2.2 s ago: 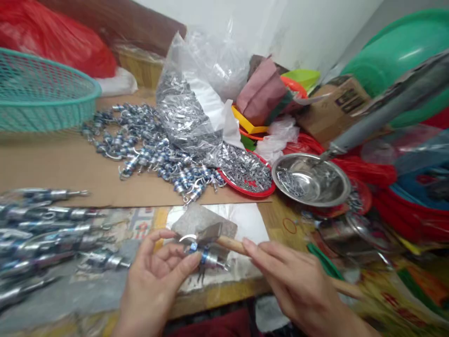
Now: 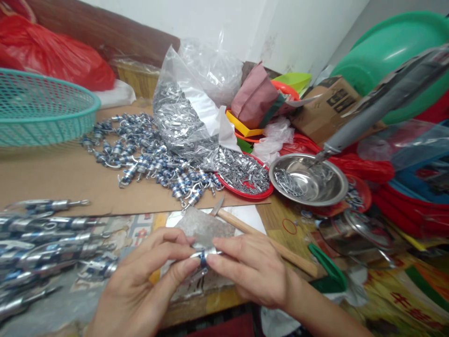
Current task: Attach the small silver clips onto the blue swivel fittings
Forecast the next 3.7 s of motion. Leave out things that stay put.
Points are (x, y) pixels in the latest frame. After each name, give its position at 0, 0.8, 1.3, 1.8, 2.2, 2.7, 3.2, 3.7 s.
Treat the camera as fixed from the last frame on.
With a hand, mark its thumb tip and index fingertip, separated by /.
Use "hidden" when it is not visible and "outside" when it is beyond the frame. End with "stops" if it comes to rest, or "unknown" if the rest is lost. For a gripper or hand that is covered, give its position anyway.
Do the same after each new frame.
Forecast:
left hand: (194, 262)/(197, 262) (206, 254)/(184, 228) stops
right hand: (226, 269)/(209, 262) (250, 180)/(239, 169) (237, 183)/(235, 174) (237, 180)/(235, 170) (235, 175)/(237, 168) (236, 181)/(234, 174) (209, 247)/(209, 255) (204, 251)/(206, 256)

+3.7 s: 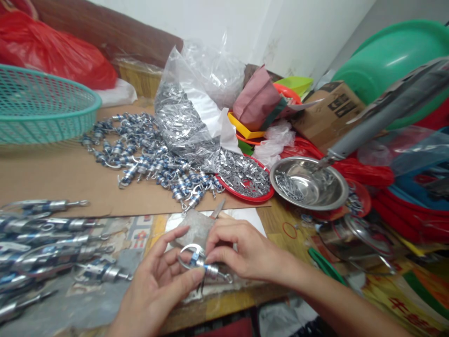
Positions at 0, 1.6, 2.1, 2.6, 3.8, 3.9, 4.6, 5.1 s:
wooden-handled hammer: (232, 218) (293, 279) (266, 246) (280, 254) stops
blue and silver swivel fitting: hidden hidden hidden (122, 170) (195, 251) (196, 252) (201, 254) (206, 255)
right hand: (206, 255)/(208, 260) (273, 281)/(246, 254) (252, 235)/(246, 224) (240, 184)/(241, 182) (200, 258)/(209, 228) (196, 264)/(208, 230) (202, 259)/(214, 229) (225, 280)/(201, 275)

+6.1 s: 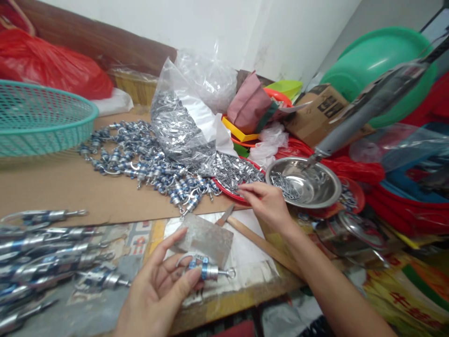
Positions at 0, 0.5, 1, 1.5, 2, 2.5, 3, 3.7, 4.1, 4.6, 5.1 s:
wooden-handled hammer: (267, 247) (267, 247) (267, 247) (267, 247) (278, 254) (276, 268) (271, 252) stops
blue and silver swivel fitting: (205, 270) (204, 271) (204, 268) (203, 269) (205, 269) (206, 267) (206, 258) (203, 253) (198, 255) (200, 257) (204, 272)
left hand: (200, 262)/(184, 232) (206, 264)/(180, 229) (205, 264)/(180, 229) (206, 265)/(180, 229) (205, 264)/(180, 229) (206, 265)/(178, 229) (199, 255)/(201, 257) (200, 255)/(199, 236) (199, 257)/(209, 250) (195, 256)/(198, 257) (205, 278)/(205, 265)
right hand: (234, 204)/(228, 203) (240, 186)/(239, 181) (216, 258)/(209, 264) (191, 250)/(188, 258) (255, 244)/(248, 231) (263, 274)/(234, 252) (246, 198)/(239, 198) (212, 228)/(206, 229) (204, 254)/(197, 256) (218, 273)/(203, 266) (223, 281)/(207, 278)

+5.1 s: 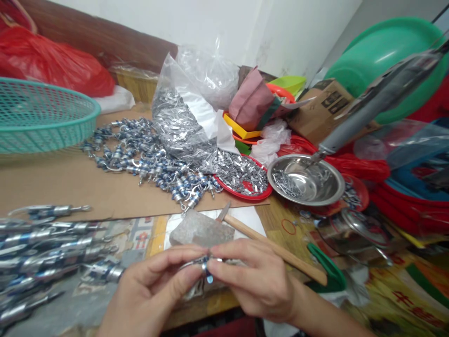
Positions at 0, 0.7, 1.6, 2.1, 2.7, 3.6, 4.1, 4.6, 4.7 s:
wooden-handled hammer: (271, 245) (271, 245) (271, 245) (271, 245) (282, 246) (260, 239) (275, 252) stops
blue and silver swivel fitting: (205, 266) (209, 264) (206, 264) (202, 262) (207, 264) (207, 265) (208, 257) (202, 252) (202, 253)
left hand: (205, 271)/(205, 259) (209, 259)/(188, 227) (206, 260)/(180, 227) (207, 259)/(183, 228) (208, 258)/(183, 228) (200, 268)/(204, 265) (201, 258)/(202, 259) (203, 257)/(208, 246) (202, 258)/(212, 253)
right hand: (223, 274)/(207, 271) (234, 210)/(229, 209) (218, 245)/(210, 257) (216, 265)/(202, 266) (262, 239)/(256, 227) (238, 217)/(233, 216) (242, 178)/(241, 176) (208, 242)/(199, 252) (208, 245)/(202, 252)

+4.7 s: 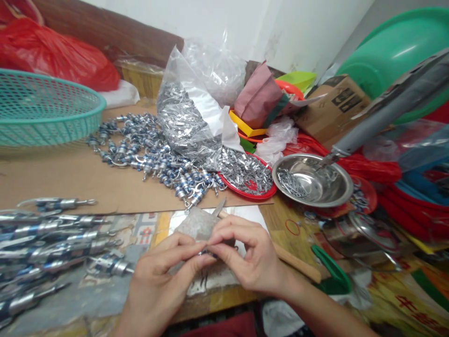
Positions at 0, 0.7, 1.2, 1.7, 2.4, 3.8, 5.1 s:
wooden-handled hammer: (282, 254) (282, 254) (282, 254) (282, 254) (282, 254) (284, 251) (277, 242)
blue and silver swivel fitting: (206, 251) (210, 255) (215, 261) (212, 263) (211, 264) (209, 260) hidden
left hand: (206, 256)/(216, 252) (210, 260)/(219, 256) (208, 258)/(211, 265) (211, 263)/(213, 262) (220, 266)/(195, 231) (213, 259)/(191, 231) (176, 178)/(175, 169)
right hand: (212, 243)/(206, 251) (217, 249)/(222, 247) (219, 281)/(220, 263) (221, 274)/(212, 269) (242, 177)/(244, 171) (265, 243)/(257, 228) (248, 188)/(247, 182)

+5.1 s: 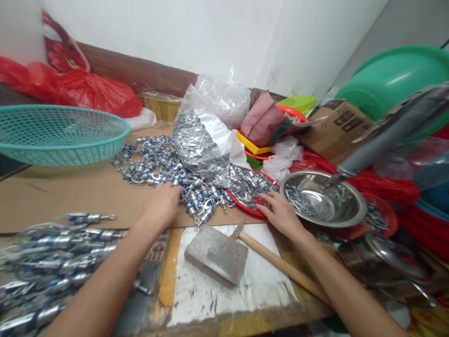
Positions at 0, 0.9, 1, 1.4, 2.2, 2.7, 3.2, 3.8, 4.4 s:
wooden-handled hammer: (279, 263) (279, 263) (279, 263) (279, 263) (279, 263) (279, 263) (279, 263) (279, 263) (287, 269)
blue and silver swivel fitting: (175, 194) (217, 259) (214, 261) (214, 266) (221, 270) (216, 274) (223, 286) (219, 282) (220, 281)
left hand: (188, 195)/(187, 186) (219, 262)/(216, 241) (219, 264)/(218, 244) (219, 271)/(221, 245) (211, 271)/(213, 279) (222, 276)/(201, 243) (227, 283)/(202, 245) (224, 282)/(199, 241) (224, 282)/(200, 241)
right hand: (257, 205)/(255, 199) (236, 236)/(227, 235) (231, 250)/(220, 248) (228, 266)/(224, 257) (236, 290)/(220, 289) (222, 286)/(218, 283) (251, 197)/(252, 191) (229, 265)/(227, 271) (264, 251)/(259, 236)

